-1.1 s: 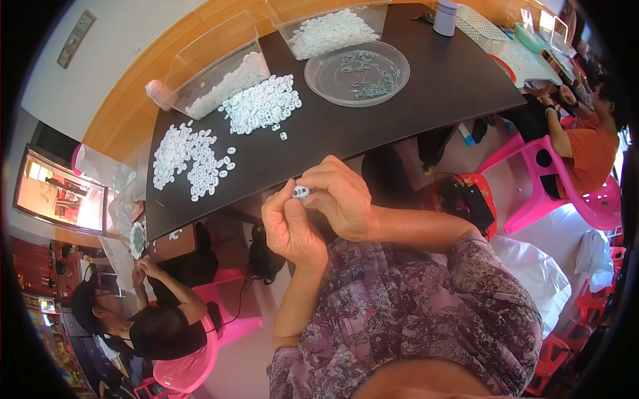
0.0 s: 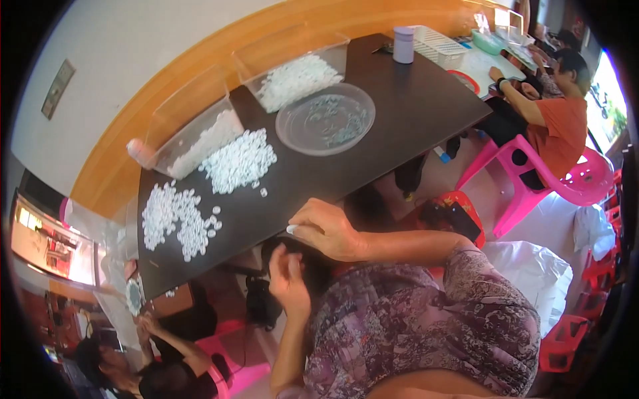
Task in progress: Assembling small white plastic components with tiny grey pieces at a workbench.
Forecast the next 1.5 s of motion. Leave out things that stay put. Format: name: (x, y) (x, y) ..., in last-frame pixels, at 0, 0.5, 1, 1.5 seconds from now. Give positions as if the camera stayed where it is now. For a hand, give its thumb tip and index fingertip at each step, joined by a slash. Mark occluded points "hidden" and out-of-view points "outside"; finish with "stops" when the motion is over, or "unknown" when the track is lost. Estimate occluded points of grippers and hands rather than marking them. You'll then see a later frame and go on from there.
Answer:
small white plastic component: (292, 229) (298, 43) hidden hidden
left hand: (293, 258)/(285, 245) (290, 336)/(290, 331) (313, 356)/(318, 360) (325, 371)/(328, 366)
right hand: (296, 230)/(297, 224) (299, 42)/(301, 37) (302, 68)/(300, 61) (349, 112)/(342, 111)

